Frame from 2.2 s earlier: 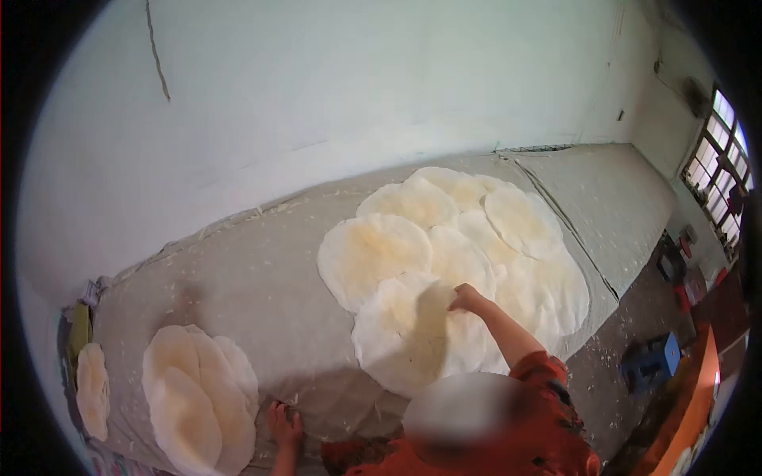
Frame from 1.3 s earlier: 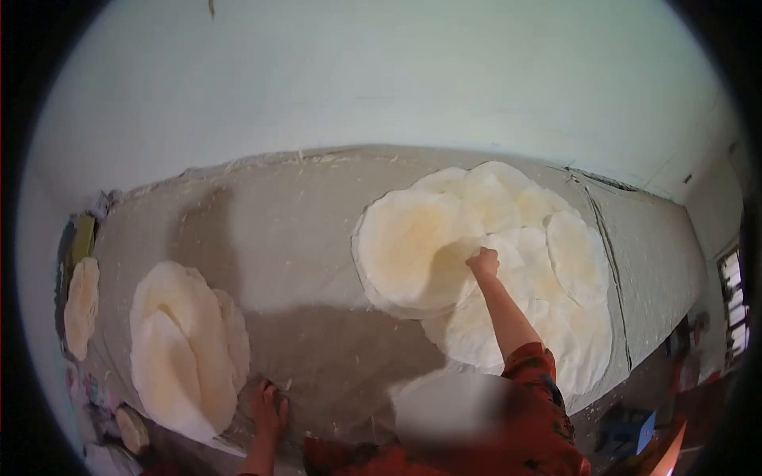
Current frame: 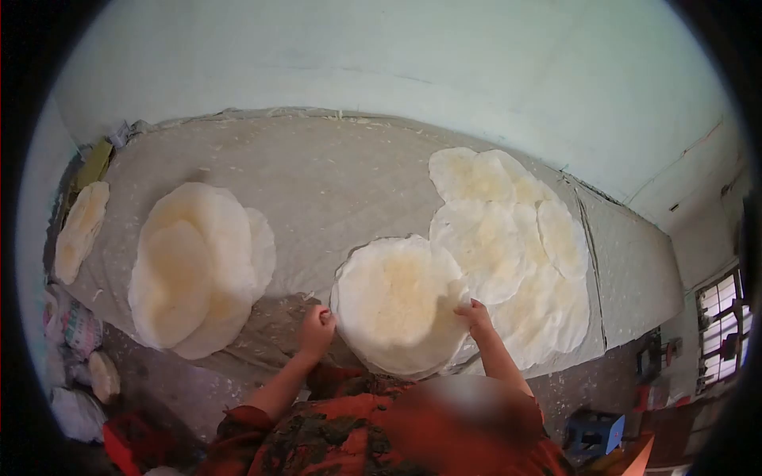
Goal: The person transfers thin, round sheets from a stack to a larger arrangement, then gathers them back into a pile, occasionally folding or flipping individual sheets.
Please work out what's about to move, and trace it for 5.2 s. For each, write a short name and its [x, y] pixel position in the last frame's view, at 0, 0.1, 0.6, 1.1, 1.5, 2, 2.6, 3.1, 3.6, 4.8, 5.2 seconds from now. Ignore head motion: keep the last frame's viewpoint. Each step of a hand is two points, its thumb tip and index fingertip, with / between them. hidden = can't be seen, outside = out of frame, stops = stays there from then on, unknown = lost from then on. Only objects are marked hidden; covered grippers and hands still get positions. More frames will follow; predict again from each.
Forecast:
bunch of thin round sheets: [400, 303] [401, 305] [404, 298] [323, 237] [220, 238] [213, 262] stops
bunch of thin round sheets: [479, 248] [479, 248] [479, 248] [479, 248] [479, 248] [479, 248] [461, 249] [471, 192] [459, 195] [416, 233] [376, 269]
left hand: [335, 318]/[326, 311] [342, 323]/[331, 315] [349, 318]/[334, 307] [279, 308]/[285, 296] [193, 317]/[188, 305] [283, 320]/[276, 305] [329, 313]/[319, 295] [336, 308]/[325, 290] [334, 306]/[318, 288] [346, 298]/[302, 262] [322, 275]/[324, 269]
right hand: [457, 310]/[456, 302] [460, 313]/[458, 304] [452, 312]/[452, 304] [279, 240]/[268, 222] [255, 210]/[255, 186] [439, 305]/[440, 303] [516, 274]/[527, 277] [535, 163]/[534, 159] [508, 206]/[513, 204] [459, 203]/[447, 194] [351, 230]/[332, 224]

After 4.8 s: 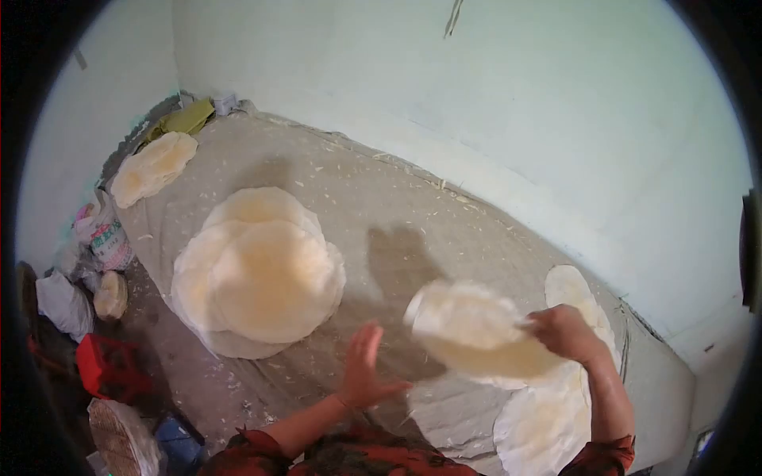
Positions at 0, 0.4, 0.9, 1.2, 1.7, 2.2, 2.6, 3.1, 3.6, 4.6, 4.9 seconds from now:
bunch of thin round sheets: [482, 333] [426, 358] [283, 241] [277, 241] [276, 233] stops
bunch of thin round sheets: [542, 428] [542, 428] [542, 428] [542, 428] [542, 428] [536, 427] [590, 407] [594, 367] [593, 366] [627, 321] [585, 318]
left hand: [405, 377]/[379, 332] [395, 352]/[396, 345] [249, 260]/[246, 258] [251, 269]/[245, 262] [345, 331]/[342, 314] [438, 411]/[445, 392] [441, 412]/[450, 392] [450, 407]/[457, 387] [454, 407]/[462, 386] [441, 412]/[447, 392] [443, 394]/[438, 381]
right hand: [538, 332]/[531, 320] [445, 331]/[429, 317] [431, 397]/[434, 377] [416, 448]/[421, 435] [475, 452]/[478, 447] [562, 442]/[572, 439] [629, 381]/[628, 379] [599, 400]/[599, 402] [604, 402]/[606, 404] [639, 316]/[639, 311] [644, 327]/[643, 318]

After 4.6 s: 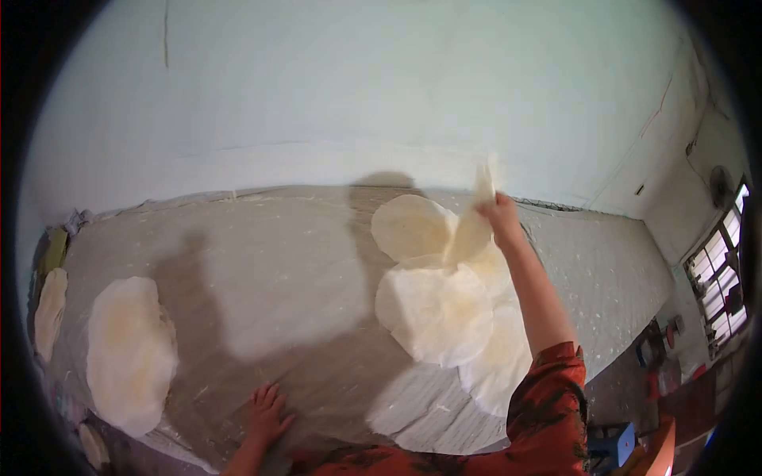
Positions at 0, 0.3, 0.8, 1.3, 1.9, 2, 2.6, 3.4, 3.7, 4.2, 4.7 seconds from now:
bunch of thin round sheets: [474, 220] [348, 261] [290, 387] [293, 381] [295, 375] [295, 377] [181, 348] [121, 338] [132, 337] stops
left hand: [292, 419]/[283, 398] [269, 403]/[268, 390] [239, 418]/[234, 415] [237, 396]/[231, 390] [235, 393]/[236, 393] [235, 394]/[234, 395] [119, 354]/[110, 338] [120, 376]/[107, 364] [138, 380]/[128, 367] [323, 374]/[314, 352] [324, 372]/[311, 349]
right hand: [479, 207]/[478, 201] [424, 229]/[424, 215] [360, 385]/[366, 376] [353, 385]/[361, 371] [358, 356]/[364, 358] [352, 359]/[360, 353] [195, 344]/[195, 338] [265, 427]/[272, 429] [290, 435]/[294, 434] [468, 339]/[470, 337] [471, 311]/[475, 311]

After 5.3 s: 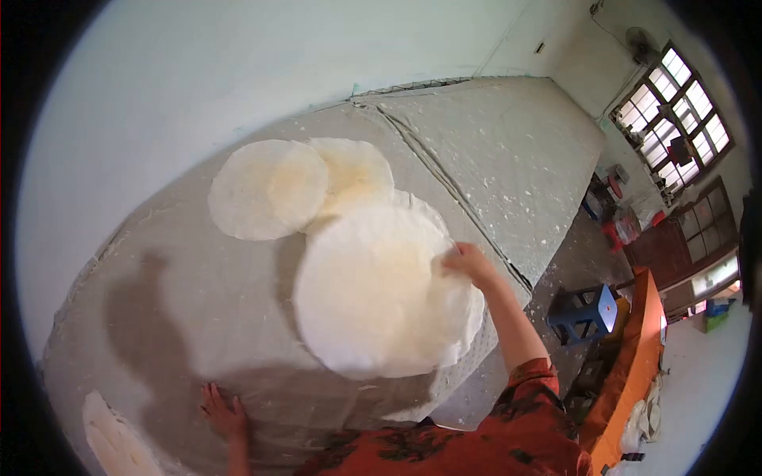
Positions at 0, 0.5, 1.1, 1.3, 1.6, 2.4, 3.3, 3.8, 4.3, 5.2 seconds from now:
bunch of thin round sheets: [381, 292] [411, 301] [397, 319] [294, 437] [127, 447] [139, 471] [115, 446] stops
bunch of thin round sheets: [269, 188] [269, 188] [269, 188] [269, 188] [269, 188] [269, 188] [269, 188] [269, 189] [283, 181] [315, 189]
left hand: [235, 401]/[212, 387] [234, 401]/[212, 387] [235, 402]/[213, 390] [232, 423]/[219, 411] [200, 475]/[211, 470] outside [204, 414]/[182, 399] [198, 406]/[175, 387] [204, 407]/[180, 391] [202, 410]/[179, 393]
right hand: [445, 263]/[444, 259] [462, 274]/[469, 266] [434, 290]/[439, 288] [232, 424]/[243, 420] unknown

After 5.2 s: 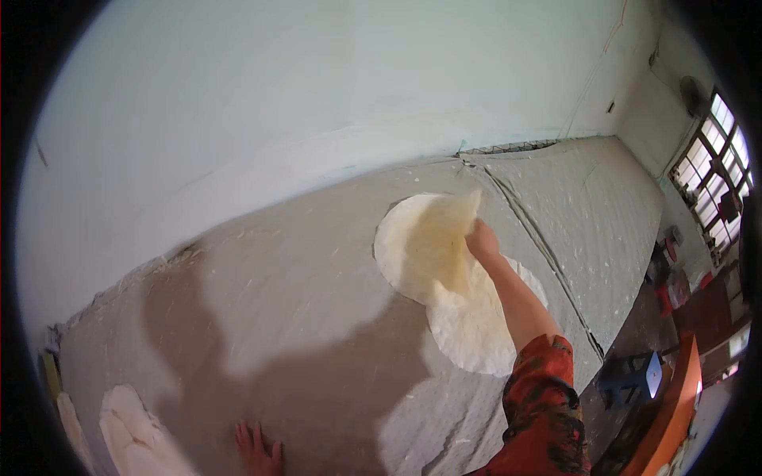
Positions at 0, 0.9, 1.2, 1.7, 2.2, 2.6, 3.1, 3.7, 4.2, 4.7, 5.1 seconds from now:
bunch of thin round sheets: [429, 244] [294, 474] [122, 404] [144, 451] stops
single thin round sheet: [479, 324] [479, 324] [479, 324] [479, 324] [479, 324] [490, 317] [473, 294] outside [121, 422] [144, 445] [144, 445]
left hand: [283, 447]/[257, 427] outside unknown
right hand: [470, 234]/[474, 227] outside unknown

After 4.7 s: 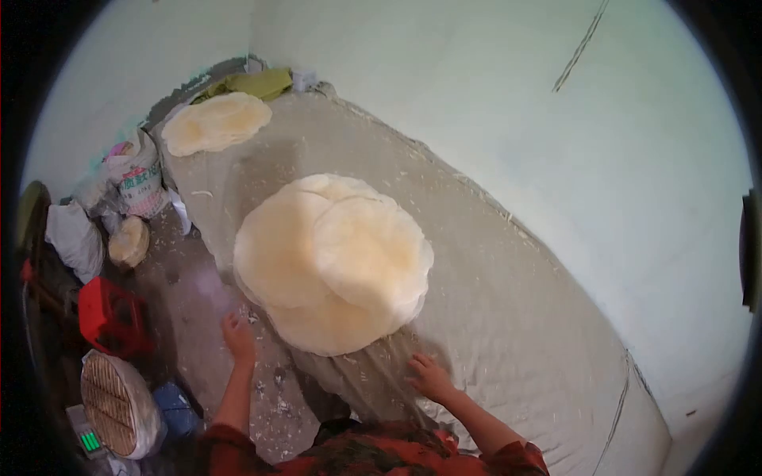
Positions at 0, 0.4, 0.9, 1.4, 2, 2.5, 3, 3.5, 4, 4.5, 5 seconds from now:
bunch of thin round sheets: [286, 250] [286, 250] [286, 250] [286, 250] [286, 250] [287, 237] [297, 228] [293, 226] [297, 213] [298, 214] [315, 218]
left hand: [244, 322]/[234, 314] [274, 442]/[276, 444] [257, 389]/[261, 388] [223, 313]/[231, 309] [222, 273]/[229, 272] [229, 254]/[241, 252] [243, 243]/[252, 245] [264, 242]/[266, 248] [271, 227]/[277, 231] [270, 230]/[270, 225] [281, 213]/[288, 218]
right hand: [412, 383]/[411, 364] [413, 384]/[415, 366] [415, 384]/[416, 368] [267, 327]/[270, 306] [251, 296]/[255, 269] [263, 278]/[270, 267] [287, 253]/[292, 255] [266, 259]/[273, 251] [272, 234]/[285, 226] [286, 226]/[292, 221] [292, 218]/[302, 212]

